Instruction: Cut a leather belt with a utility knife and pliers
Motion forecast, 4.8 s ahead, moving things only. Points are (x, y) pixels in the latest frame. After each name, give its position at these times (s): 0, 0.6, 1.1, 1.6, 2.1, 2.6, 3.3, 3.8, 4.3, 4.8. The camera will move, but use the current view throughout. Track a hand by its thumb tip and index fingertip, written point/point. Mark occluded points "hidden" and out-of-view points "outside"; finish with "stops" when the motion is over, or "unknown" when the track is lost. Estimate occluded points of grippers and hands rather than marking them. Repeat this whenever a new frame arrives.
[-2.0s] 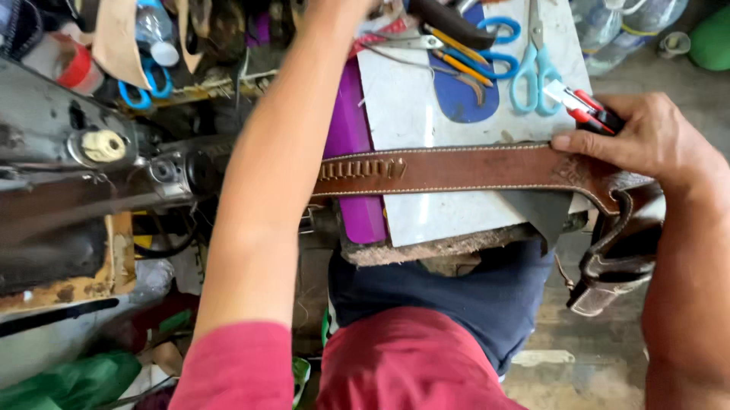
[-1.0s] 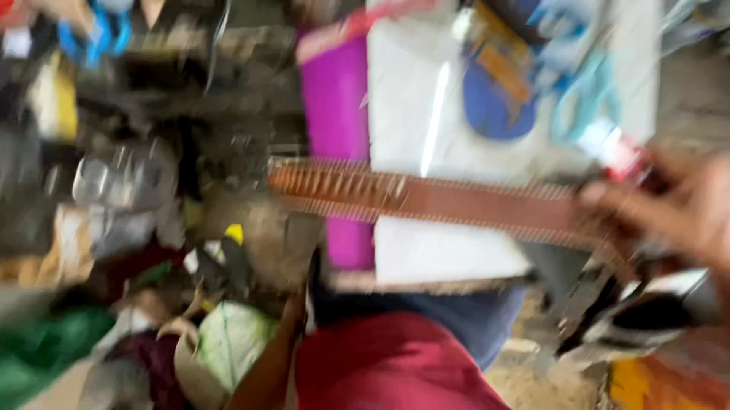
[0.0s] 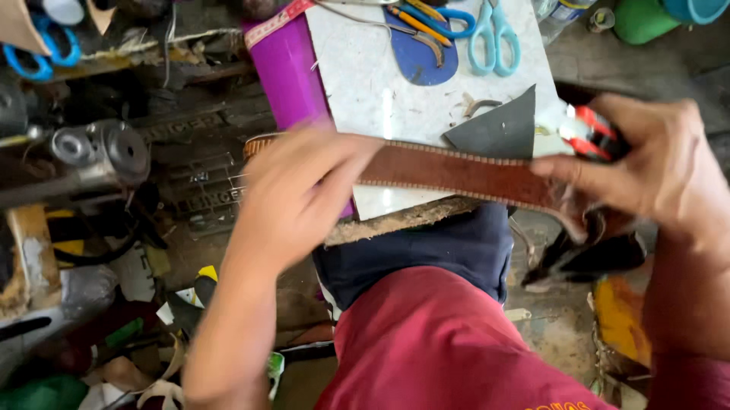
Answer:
brown leather belt with holster: (433, 169) (452, 197) (421, 166) (490, 142) (485, 142) (483, 143) (485, 144) stops
red and black utility knife: (590, 132) (580, 163) (578, 110) (609, 70) (623, 61) (498, 150) (502, 168) (511, 167) (483, 175) (466, 176)
dark gray leather scrap: (502, 130) (517, 137) (433, 29) (389, 12) outside stops
left hand: (362, 160)/(377, 153) (490, 172)/(535, 131) (375, 60)/(418, 58) unknown
right hand: (541, 171)/(612, 162) (538, 190)/(601, 183) (544, 148)/(590, 137) (581, 101)/(595, 94) (578, 80)/(586, 78) (506, 180)/(498, 132) (518, 171)/(498, 158) (525, 172)/(502, 159) (488, 187)/(475, 172) (480, 194)/(470, 173)

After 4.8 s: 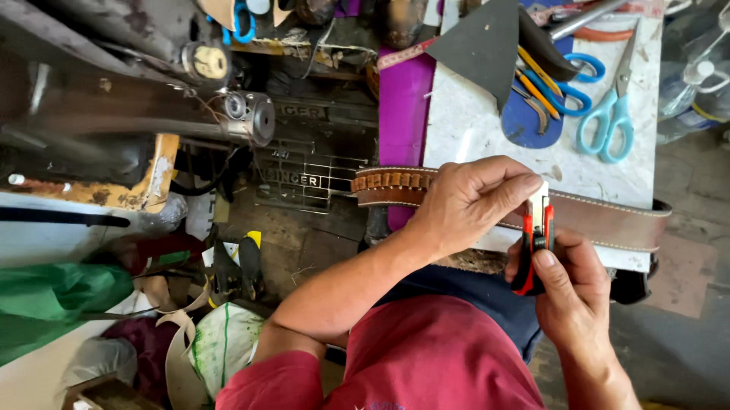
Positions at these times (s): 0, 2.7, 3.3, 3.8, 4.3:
red and black utility knife: (535, 237) (393, 149) (362, 150) (411, 137) (505, 151)
left hand: (533, 182)/(535, 191) (392, 143)/(401, 118) (356, 147)/(373, 133) (413, 156)/(422, 122) (501, 179)/(517, 150)
right hand: (542, 259)/(538, 237) outside unknown

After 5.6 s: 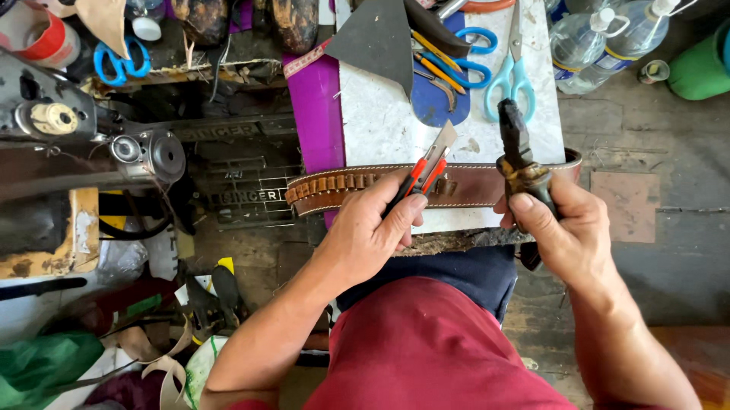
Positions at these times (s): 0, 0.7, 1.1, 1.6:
dark worn pliers: (522, 169) (496, 180) stops
left hand: (419, 200)/(430, 187) (434, 197)/(452, 176) stops
right hand: (516, 198)/(509, 198) (493, 210)/(482, 202) (493, 207)/(480, 199) (491, 204)/(486, 207)

